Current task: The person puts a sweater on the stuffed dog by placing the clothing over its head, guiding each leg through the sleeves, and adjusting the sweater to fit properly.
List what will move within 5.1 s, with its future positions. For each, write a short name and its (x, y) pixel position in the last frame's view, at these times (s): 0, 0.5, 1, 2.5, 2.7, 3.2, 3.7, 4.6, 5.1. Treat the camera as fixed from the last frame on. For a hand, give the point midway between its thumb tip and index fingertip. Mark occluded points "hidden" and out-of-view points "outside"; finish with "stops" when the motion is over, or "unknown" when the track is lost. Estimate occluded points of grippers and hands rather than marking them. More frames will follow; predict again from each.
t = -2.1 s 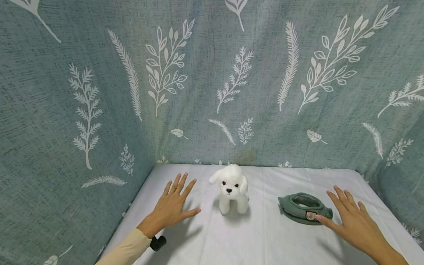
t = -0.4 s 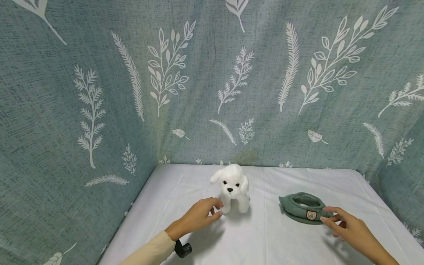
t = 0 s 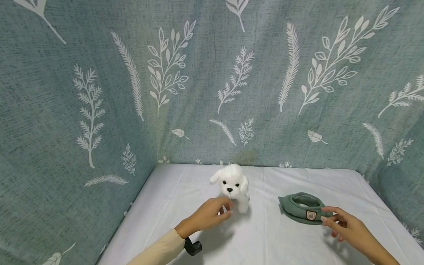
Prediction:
left hand: (228, 210) (245, 215) (263, 215) (294, 204) (295, 205) (296, 210) (297, 209) (297, 206) (296, 203)

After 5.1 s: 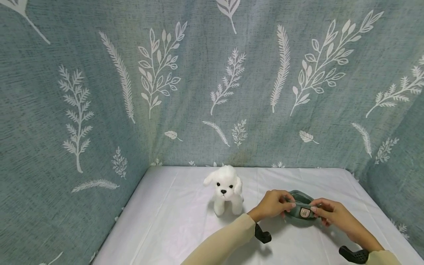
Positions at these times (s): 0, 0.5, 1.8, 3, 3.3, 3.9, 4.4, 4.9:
small green sweater: (301, 207) (300, 204) (296, 197) (287, 182) (282, 179) (273, 173) (263, 170) (251, 168)
left hand: (289, 203) (287, 200) (284, 193) (275, 178) (271, 175) (262, 168) (251, 166) (239, 163)
right hand: (303, 206) (301, 203) (299, 196) (291, 181) (287, 178) (277, 173) (267, 170) (256, 167)

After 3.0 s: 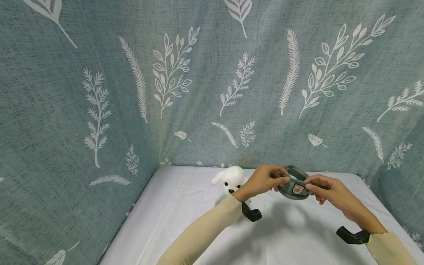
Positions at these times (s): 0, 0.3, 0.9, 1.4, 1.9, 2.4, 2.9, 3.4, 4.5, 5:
small green sweater: (295, 183) (290, 181) (281, 174) (271, 170) (259, 169) (250, 167) (242, 169) (235, 170) (233, 177) (233, 179)
left hand: (283, 179) (279, 176) (270, 169) (259, 166) (247, 164) (238, 162) (230, 163) (224, 165) (217, 171) (220, 174)
right hand: (299, 183) (295, 179) (285, 174) (275, 170) (264, 168) (253, 167) (245, 168) (239, 169) (235, 170) (233, 171)

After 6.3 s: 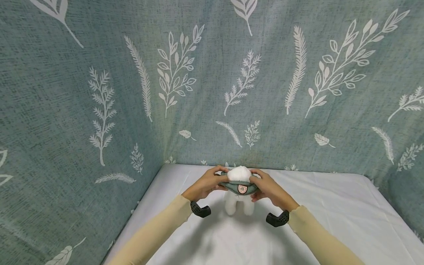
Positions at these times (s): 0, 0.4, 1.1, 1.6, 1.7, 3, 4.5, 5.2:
small green sweater: (240, 187) (239, 187) (241, 193) (243, 192) (244, 192) (243, 195) (244, 199) (244, 200)
left hand: (225, 175) (225, 175) (226, 180) (228, 180) (228, 180) (229, 181) (230, 183) (230, 186)
right hand: (242, 174) (243, 175) (244, 180) (247, 179) (247, 180) (245, 181) (245, 183) (247, 185)

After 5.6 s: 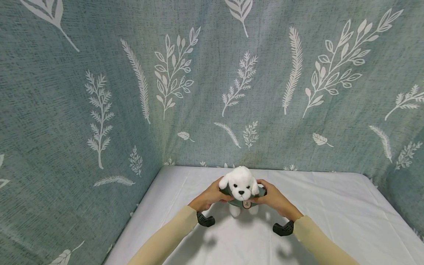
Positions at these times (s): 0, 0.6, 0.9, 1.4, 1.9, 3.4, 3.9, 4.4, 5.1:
white stuffed dog: (242, 191) (242, 191) (243, 191) (246, 191) (247, 191) (250, 214) (249, 215) (251, 219) (251, 219)
small green sweater: (243, 202) (243, 202) (243, 202) (246, 199) (248, 194) (250, 197) (250, 198) (257, 199) (260, 198)
left hand: (229, 187) (230, 189) (231, 189) (234, 186) (237, 185) (238, 198) (233, 194) (252, 210) (254, 211)
right hand: (245, 189) (244, 189) (245, 189) (247, 187) (248, 186) (249, 198) (259, 193) (258, 205) (261, 202)

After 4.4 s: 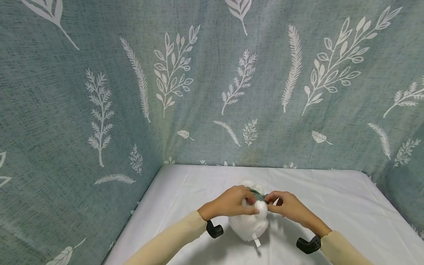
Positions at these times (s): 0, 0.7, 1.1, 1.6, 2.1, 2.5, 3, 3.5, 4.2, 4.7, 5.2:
small green sweater: (257, 197) (259, 196) (264, 201) (263, 202) (264, 205) (264, 204) (263, 204) (263, 205) stops
right hand: (258, 202) (261, 200) (263, 204) (266, 198) (266, 201) (265, 202) (263, 204) (263, 199) (262, 203) stops

